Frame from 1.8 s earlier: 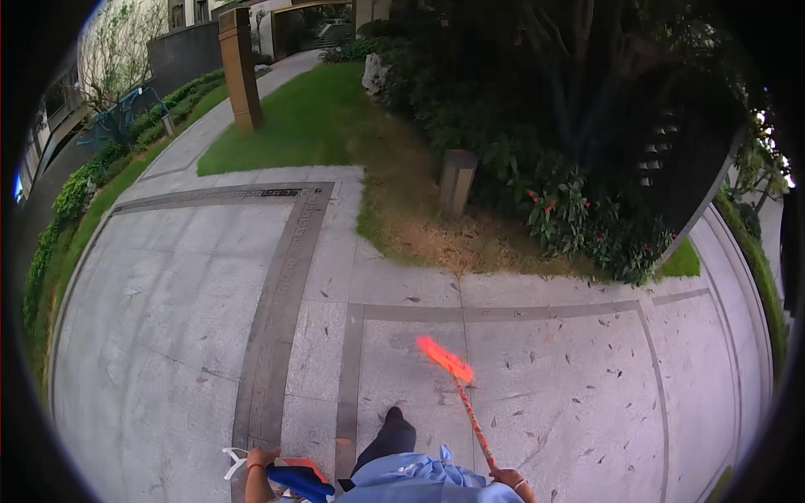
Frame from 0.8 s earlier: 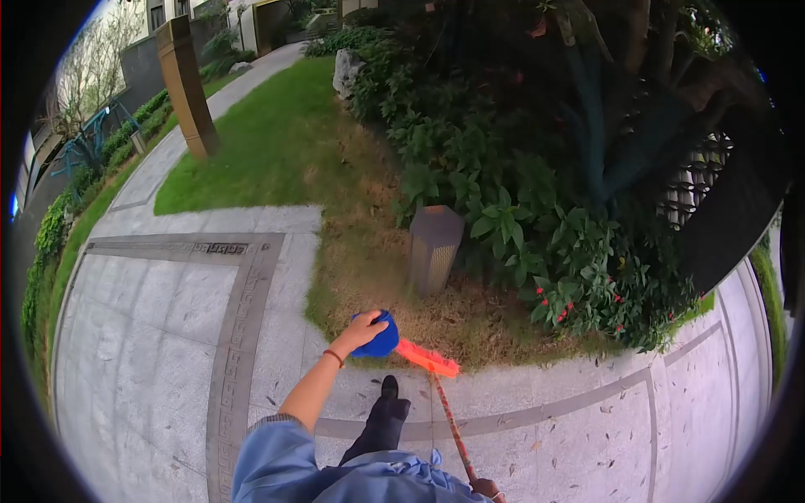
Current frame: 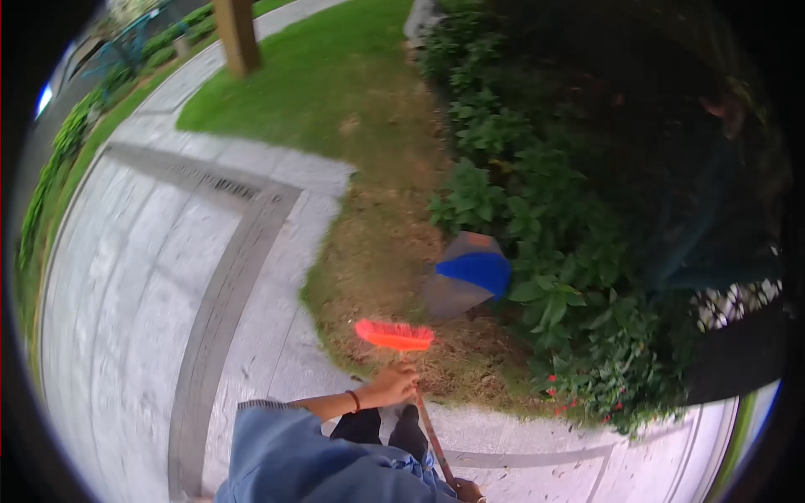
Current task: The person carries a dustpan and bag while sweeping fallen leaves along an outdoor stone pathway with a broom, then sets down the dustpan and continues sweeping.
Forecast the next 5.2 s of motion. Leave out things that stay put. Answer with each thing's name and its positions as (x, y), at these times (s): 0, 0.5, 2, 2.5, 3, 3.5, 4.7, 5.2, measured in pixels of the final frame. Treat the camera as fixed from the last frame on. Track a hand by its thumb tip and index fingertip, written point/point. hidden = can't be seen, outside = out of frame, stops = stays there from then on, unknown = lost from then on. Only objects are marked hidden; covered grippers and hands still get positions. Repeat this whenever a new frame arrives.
red broom with patterned handle: (419, 400) (353, 365) outside (213, 328) (232, 197) (171, 304) (156, 387) (140, 285)
left hand: (414, 387)/(418, 376) (432, 455)/(425, 434) outside (227, 450)/(222, 455) (217, 245)/(209, 249) (116, 347)/(118, 358) (157, 461)/(160, 474) (124, 310)/(123, 321)
right hand: (443, 479)/(445, 473) (370, 381)/(366, 370) outside (238, 353)/(242, 349) (249, 223)/(251, 219) (198, 360)/(202, 361) (209, 405)/(205, 404) (176, 305)/(176, 303)

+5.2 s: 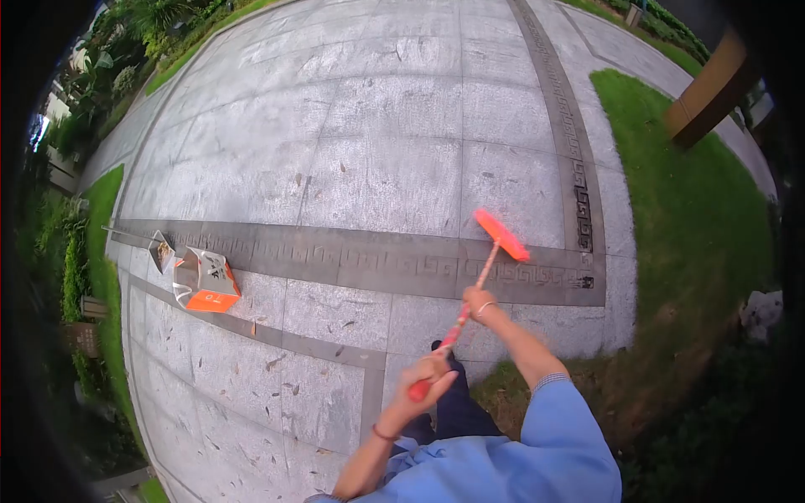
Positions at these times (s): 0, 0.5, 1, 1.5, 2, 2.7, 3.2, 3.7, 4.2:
red broom with patterned handle: (479, 283) (354, 360) (453, 334) (355, 372) (295, 388) (552, 166) (498, 75) (482, 100) (287, 246)
left hand: (451, 381)/(433, 390) outside (395, 432)/(371, 433) outside (275, 489)/(260, 495) (531, 186)/(516, 188) (531, 43)/(511, 33) (471, 110)/(462, 112) (263, 250)/(237, 263)
right hand: (465, 311)/(467, 307) (351, 394)/(352, 389) (435, 360)/(443, 358) (362, 396)/(365, 390) (316, 410)/(315, 407) (527, 209)/(531, 209) (481, 134)/(486, 135) (479, 150)/(479, 147) (313, 312)/(311, 308)

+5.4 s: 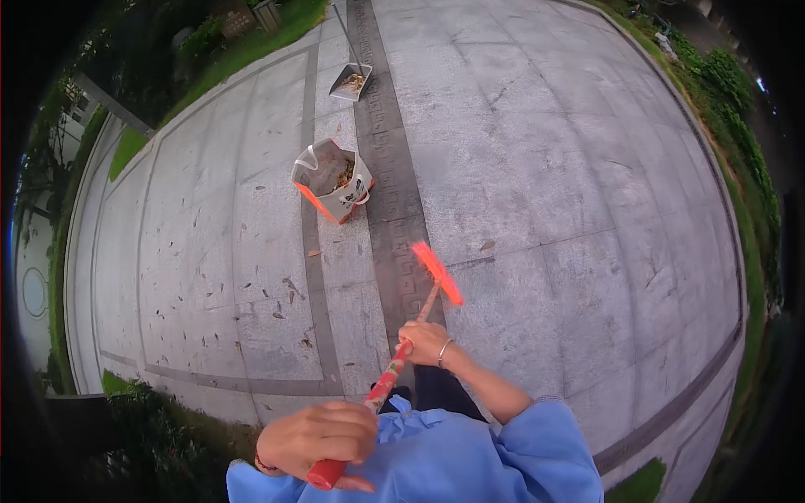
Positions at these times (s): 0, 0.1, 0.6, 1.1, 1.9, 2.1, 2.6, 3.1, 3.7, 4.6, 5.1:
red broom with patterned handle: (424, 314) (453, 297) (357, 304) (305, 363) (219, 442) (237, 440) (141, 379) (202, 339) (140, 321) (139, 264) (160, 263)
left hand: (380, 473)/(359, 452) (387, 431)/(367, 417) (301, 399)/(280, 401) (235, 443)/(232, 447) (183, 497)/(186, 497) (183, 453)/(184, 459) (121, 418)/(117, 417) (152, 362)/(150, 367) (98, 358)/(101, 359) (104, 278)/(101, 284) (123, 291)/(121, 296)
right hand: (402, 346)/(410, 342) (434, 329)/(441, 325) (349, 343)/(354, 338) (330, 384)/(333, 378) (249, 446)/(255, 445) (263, 438)/(268, 436) (170, 390)/(174, 388) (239, 355)/(242, 353) (167, 346)/(168, 344) (161, 293)/(162, 291) (192, 289)/(194, 286)

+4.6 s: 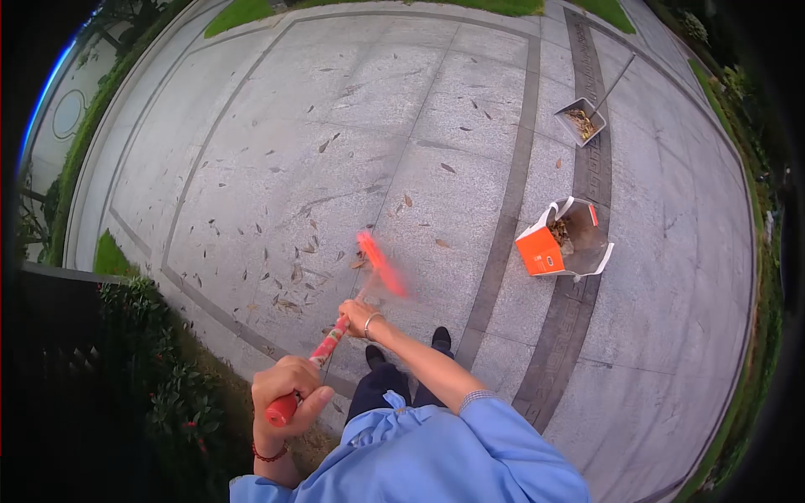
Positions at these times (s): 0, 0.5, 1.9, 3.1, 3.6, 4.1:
red broom with patterned handle: (361, 296) (390, 292) (284, 98) (332, 35) (528, 56) outside
left hand: (328, 393)/(305, 400) (296, 342)/(284, 346) (250, 94)/(238, 89) (268, 30)/(265, 30) (486, 30)/(479, 29) outside
right hand: (348, 325)/(349, 321) (394, 323)/(399, 320) (293, 146)/(297, 143) (321, 80)/(328, 80) (511, 90)/(516, 92) (423, 21)/(428, 24)

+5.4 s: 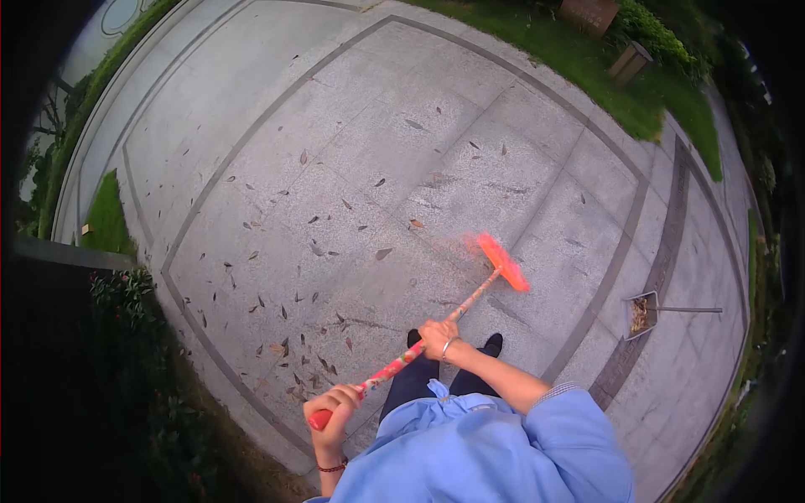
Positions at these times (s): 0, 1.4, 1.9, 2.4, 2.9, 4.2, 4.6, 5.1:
red broom with patterned handle: (453, 317) (588, 165) (435, 125) (531, 95) (431, 54) (475, 2) (527, 6) outside
left hand: (352, 409)/(346, 421) (579, 170)/(577, 168) (483, 98)/(464, 103) (503, 90)/(501, 91) (452, 3)/(450, 7) outside outside outside
right hand: (425, 347)/(426, 341) (566, 197)/(566, 197) (400, 198)/(397, 198) (511, 138)/(513, 139) (407, 108)/(405, 111) (457, 37)/(458, 39) (506, 31)/(508, 33) (538, 13)/(540, 14)

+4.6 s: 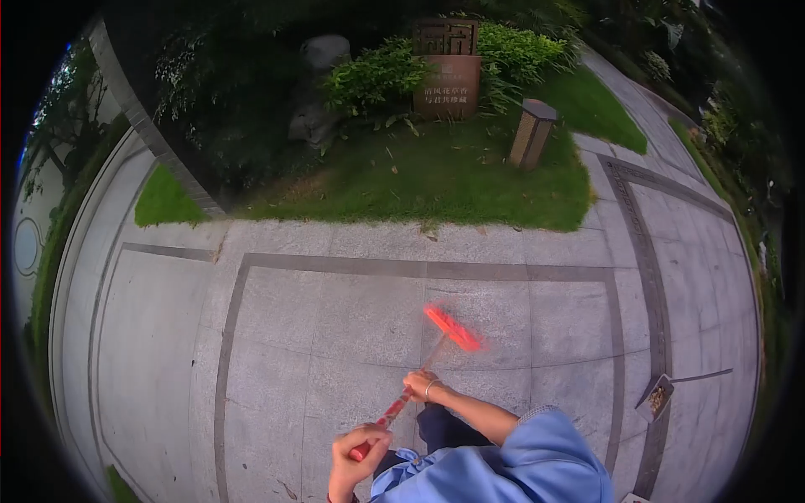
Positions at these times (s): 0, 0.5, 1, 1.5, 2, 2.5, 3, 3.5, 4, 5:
red broom with patterned handle: (425, 365) (450, 252) (449, 187) (405, 174) (393, 181) (393, 212) (449, 244) (284, 268) (325, 186) (233, 249)
left hand: (388, 441)/(388, 438) (405, 277)/(407, 271) (426, 185)/(425, 184) (390, 182)/(388, 183) (369, 183)/(361, 182) (369, 198)/(357, 198) (413, 259)/(412, 255) (261, 261)/(254, 255) (297, 199)/(295, 198) (196, 241)/(194, 239)
right hand: (410, 392)/(413, 389) (433, 296)/(437, 293) (437, 233)/(440, 231) (402, 221)/(401, 222) (391, 233)/(390, 234) (389, 272)/(387, 273) (446, 292)/(453, 289) (298, 324)/(299, 321) (338, 229)/(339, 228) (262, 293)/(266, 290)

